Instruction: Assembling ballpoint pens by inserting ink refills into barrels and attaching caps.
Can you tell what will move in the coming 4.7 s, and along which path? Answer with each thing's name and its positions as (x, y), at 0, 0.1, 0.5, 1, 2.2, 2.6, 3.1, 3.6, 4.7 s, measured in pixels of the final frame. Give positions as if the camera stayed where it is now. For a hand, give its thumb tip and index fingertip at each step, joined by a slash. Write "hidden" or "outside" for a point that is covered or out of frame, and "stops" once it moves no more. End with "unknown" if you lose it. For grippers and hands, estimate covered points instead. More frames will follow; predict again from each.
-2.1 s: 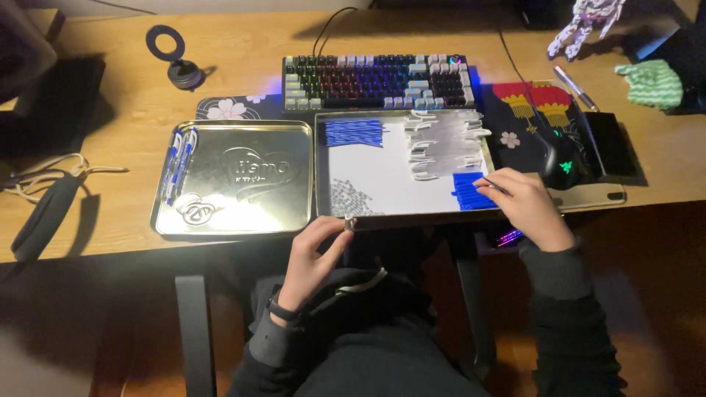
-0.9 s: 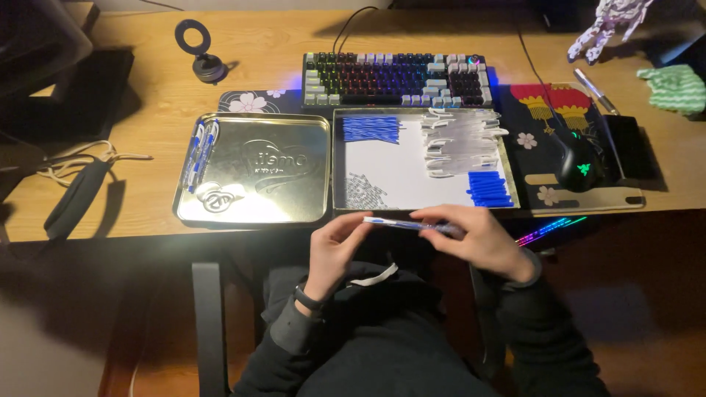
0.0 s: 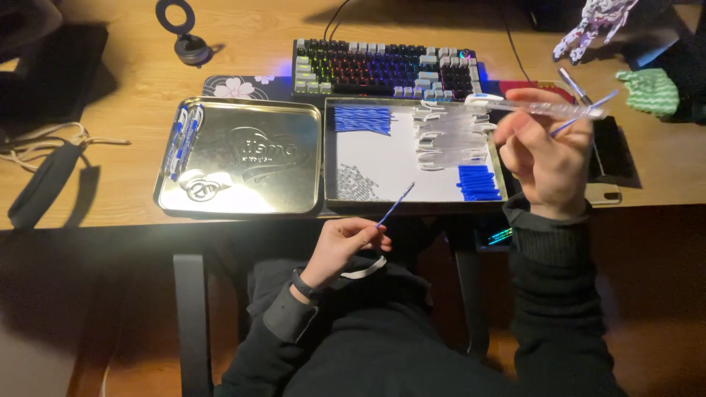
clear pen barrel with white clip: (534, 108) (501, 120) (456, 132) hidden hidden hidden hidden hidden hidden
blue ink refill: (582, 114) (561, 110) (481, 126) (456, 130) (385, 150) (365, 177) (380, 126) (390, 93) hidden
blue ink refill: (395, 206) (394, 202) (392, 196) (389, 193) (397, 213) (355, 210) (363, 113) hidden hidden
left hand: (377, 228)/(386, 231) (376, 227)/(385, 231) (374, 221)/(382, 221) (370, 218)/(377, 220) (385, 241)/(392, 239) (356, 212)/(369, 213) (385, 244)/(399, 248) stops
right hand: (516, 117)/(509, 98) (513, 121)/(491, 106) (465, 145)/(463, 136) (451, 152)/(451, 146) (368, 159)/(370, 160) (341, 195)/(336, 192) (371, 117)/(371, 120) (403, 107)/(408, 115) (364, 139)/(374, 131)

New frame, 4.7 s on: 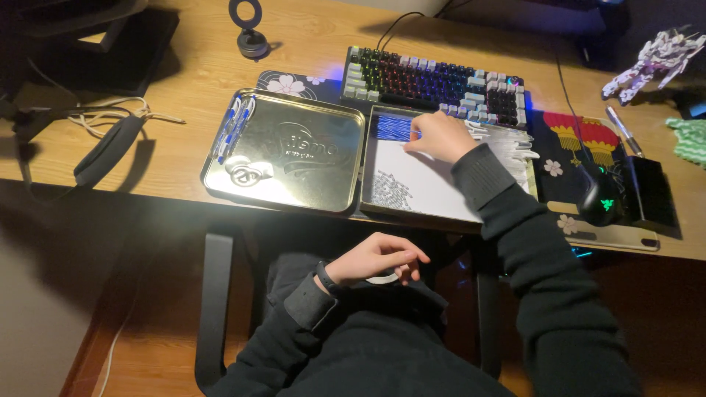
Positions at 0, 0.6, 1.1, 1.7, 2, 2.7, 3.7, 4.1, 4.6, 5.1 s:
blue ink refill: hidden hidden hidden (423, 158) (444, 154) (480, 197) (452, 222) (440, 232) (429, 240) (422, 240)
clear pen barrel with white clip: (237, 128) (237, 128) (237, 128) (244, 122) (251, 131) (377, 198) (386, 202) (372, 201) (381, 207) (382, 209)
blue pen plunger cap: hidden hidden hidden hidden hidden (393, 175) (400, 186) (371, 179) (368, 183) (363, 181)
left hand: (415, 254)/(428, 261) (413, 252)/(425, 259) (424, 276)/(437, 274) (270, 152)/(252, 136) (255, 147)/(253, 144) (364, 213)/(375, 193) (377, 204)/(378, 198) (375, 202)/(374, 187) (379, 208)/(376, 190) (379, 209)/(376, 193)
right hand: (405, 150)/(415, 144) (407, 140)/(422, 136) (403, 142)/(416, 136) (419, 167)/(423, 191) (436, 164)/(430, 187) (469, 189)/(442, 196) (420, 211)/(405, 208) (413, 220)/(397, 216) (398, 225)/(385, 218) (396, 221)/(389, 213)

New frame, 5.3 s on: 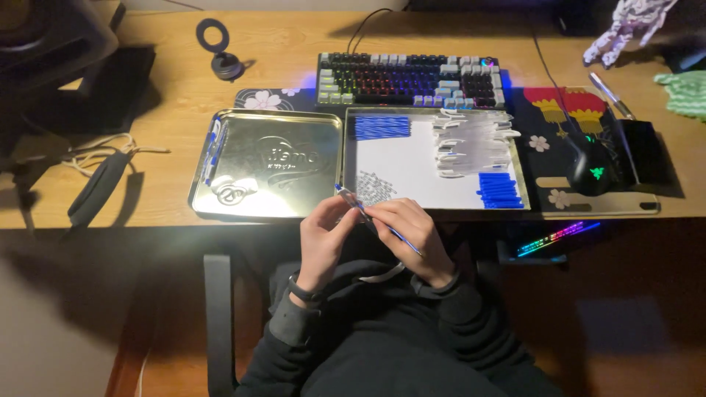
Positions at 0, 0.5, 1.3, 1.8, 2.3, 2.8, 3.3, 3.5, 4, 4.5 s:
blue ink refill: (399, 236) (418, 222) (431, 220) (539, 208) hidden hidden hidden hidden hidden hidden
clear pen barrel with white clip: (357, 206) (368, 220) (396, 241) (396, 246) (390, 232) (388, 229) (393, 227) (389, 224) stops
blue pen plunger cap: (339, 187) (355, 208) (400, 222) (511, 188) (498, 197) (495, 202) hidden hidden hidden hidden
black computer mouse with green logo: (591, 165) (591, 165) (591, 165) (591, 165) (591, 165) (591, 165) (591, 165) (589, 157) stops
left hand: (357, 212)/(353, 196) (370, 222)/(368, 211) (396, 244)/(396, 234) (395, 249)/(402, 241) (390, 240)/(392, 228) (388, 237)/(391, 224) (390, 239)/(394, 231) (388, 236)/(392, 227) stops
right hand: (372, 219)/(364, 214) (383, 215)/(372, 217) (399, 219)/(392, 218) (510, 185)/(509, 183) (509, 200)/(504, 197) (501, 207)/(495, 200) (606, 149)/(598, 141) (572, 148)/(575, 137) (565, 149)/(578, 134) (575, 145)/(588, 130)

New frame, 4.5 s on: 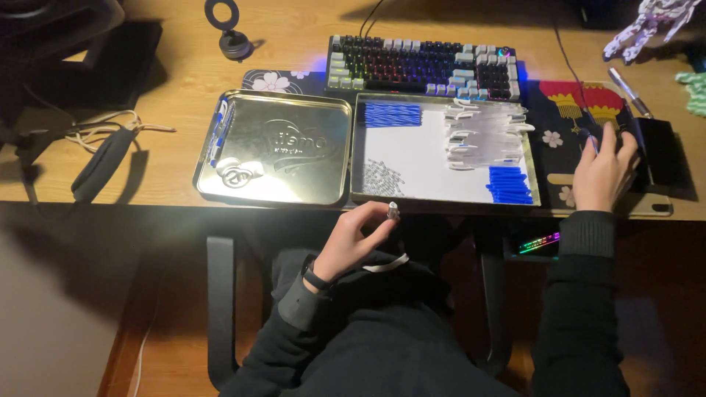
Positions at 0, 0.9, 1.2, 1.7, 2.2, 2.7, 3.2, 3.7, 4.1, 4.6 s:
blue ink refill: hidden hidden (483, 203) (544, 148) (568, 106) (529, 124) (499, 137) (476, 148) (426, 171) (389, 174)
clear pen barrel with white clip: (393, 215) (395, 211) (423, 204) (494, 133) (521, 113) (488, 121) (480, 135) hidden hidden hidden
blue ink refill: hidden hidden hidden (412, 205) (415, 202) (413, 196) (411, 193) (413, 197) (415, 196) (395, 203)
left hand: (393, 223)/(396, 217) (376, 201)/(373, 189) (393, 217)/(397, 210) (398, 229)/(399, 227) (400, 229)/(401, 230) (399, 225)/(402, 225) (398, 222)/(400, 221) (398, 225)/(400, 223) (397, 224)/(401, 223) (392, 218)/(404, 218)
right hand: (590, 141)/(606, 125) (416, 231)/(409, 212) (428, 208)/(429, 194) (473, 145)/(475, 145) (522, 106)/(521, 95) (501, 132)/(508, 106) (486, 140)/(485, 132) (426, 156)/(420, 151) (414, 189)/(406, 179) (385, 193)/(382, 186)

